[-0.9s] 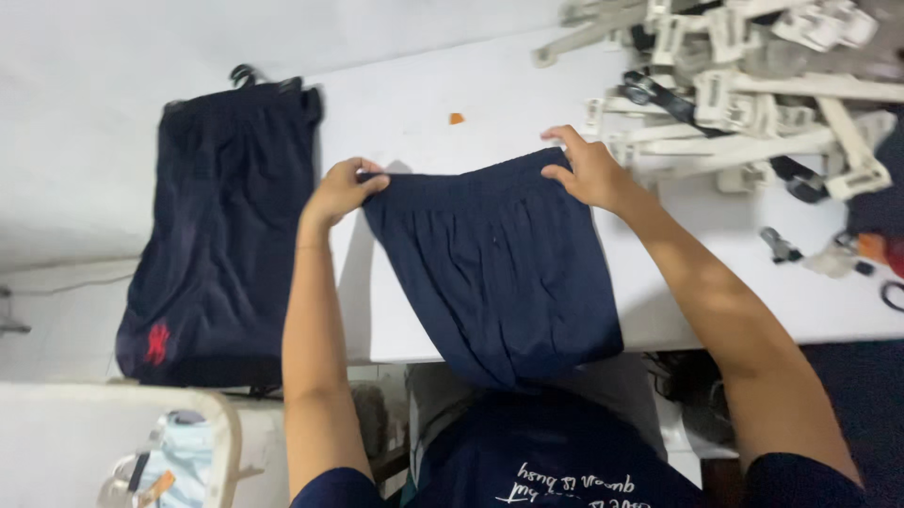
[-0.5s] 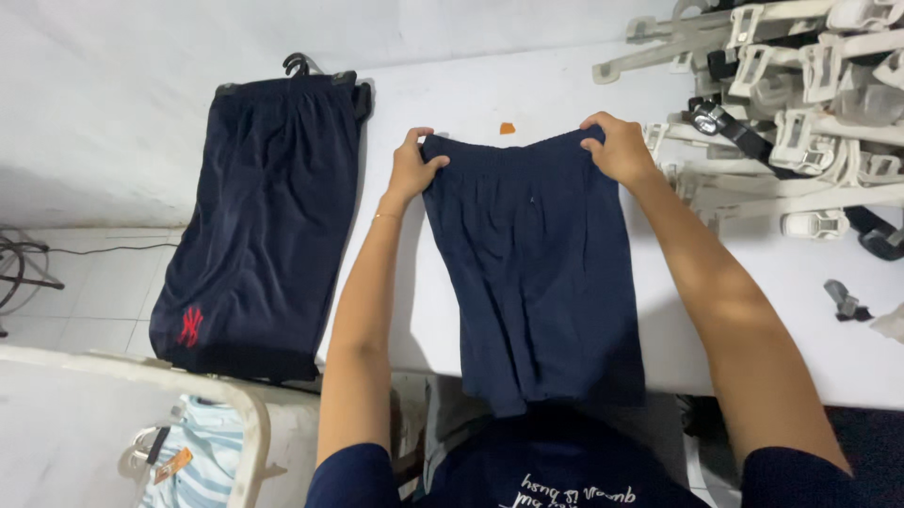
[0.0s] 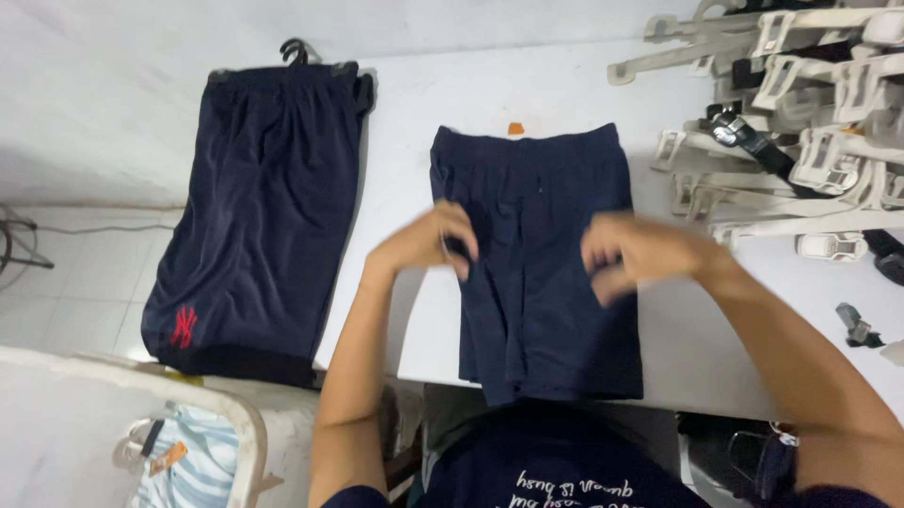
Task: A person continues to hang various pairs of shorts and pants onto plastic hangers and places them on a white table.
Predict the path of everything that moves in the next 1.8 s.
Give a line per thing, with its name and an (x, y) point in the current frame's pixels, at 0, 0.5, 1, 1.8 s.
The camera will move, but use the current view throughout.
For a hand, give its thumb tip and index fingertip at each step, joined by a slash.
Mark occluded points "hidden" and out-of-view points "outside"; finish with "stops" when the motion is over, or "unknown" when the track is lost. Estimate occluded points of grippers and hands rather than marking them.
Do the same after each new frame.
plain navy blue shorts: (540, 261) (538, 263) (526, 238) (528, 239)
left hand: (472, 283)/(475, 259) (463, 330)/(469, 320) (442, 162)/(434, 163) (459, 271)/(425, 251)
right hand: (599, 300)/(590, 264) (638, 354)/(623, 348) (639, 106)/(646, 92) (632, 316)/(609, 290)

